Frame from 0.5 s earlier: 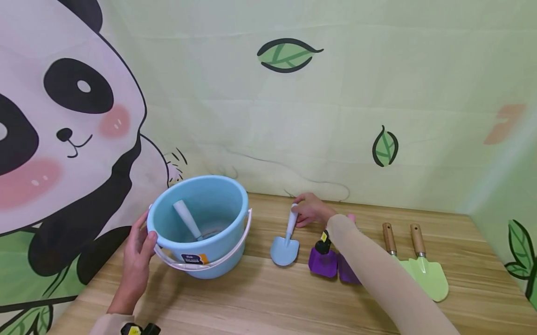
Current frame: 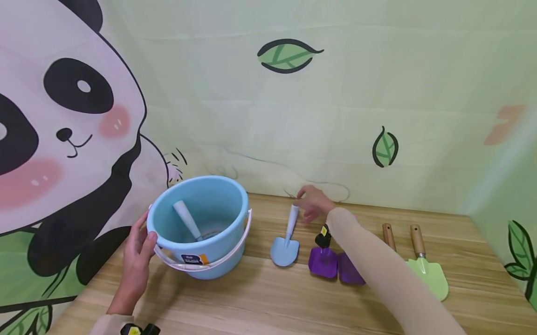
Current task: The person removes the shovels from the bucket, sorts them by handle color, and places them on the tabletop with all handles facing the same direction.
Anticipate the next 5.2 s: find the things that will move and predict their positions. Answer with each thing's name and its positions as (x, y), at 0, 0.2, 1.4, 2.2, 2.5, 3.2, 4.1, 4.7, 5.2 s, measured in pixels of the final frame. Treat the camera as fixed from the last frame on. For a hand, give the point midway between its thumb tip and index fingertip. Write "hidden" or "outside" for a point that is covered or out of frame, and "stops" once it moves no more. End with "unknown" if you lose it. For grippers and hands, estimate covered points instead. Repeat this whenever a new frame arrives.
right hand: (291, 198) (288, 192) (262, 170) (237, 167) (226, 168) (194, 183) (179, 203) stops

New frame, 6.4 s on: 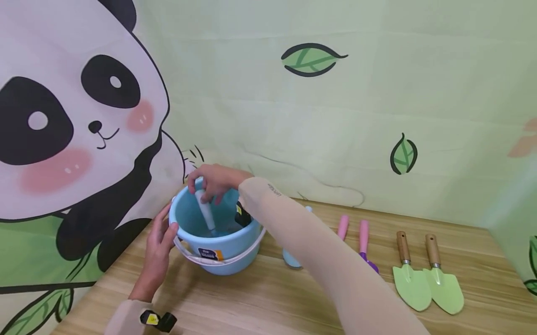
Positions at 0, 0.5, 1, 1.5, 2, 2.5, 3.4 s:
light blue toy shovel: (209, 218) (208, 209) (205, 202) (210, 197) (220, 181) (231, 163) (274, 142)
right hand: (199, 195) (200, 183) (198, 176) (204, 168) (215, 149) (230, 129) (278, 109)

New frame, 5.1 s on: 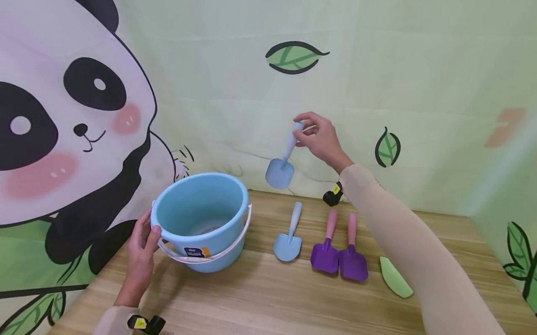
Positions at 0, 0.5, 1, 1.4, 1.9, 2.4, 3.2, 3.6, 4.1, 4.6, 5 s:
light blue toy shovel: (285, 158) (282, 166) (277, 177) (274, 188) (270, 201) (266, 212) (267, 225) stops
right hand: (289, 129) (285, 138) (280, 147) (276, 158) (273, 168) (270, 179) (271, 193) (272, 197) stops

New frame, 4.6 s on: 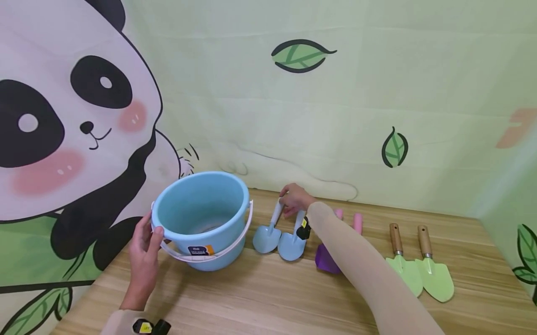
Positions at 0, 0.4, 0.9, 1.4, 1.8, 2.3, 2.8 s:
left hand: (164, 214) (164, 215) (157, 210) (152, 189) (161, 172) (204, 164) (245, 168)
right hand: (277, 198) (277, 198) (277, 193) (280, 190) (285, 187) (296, 191) (312, 195)

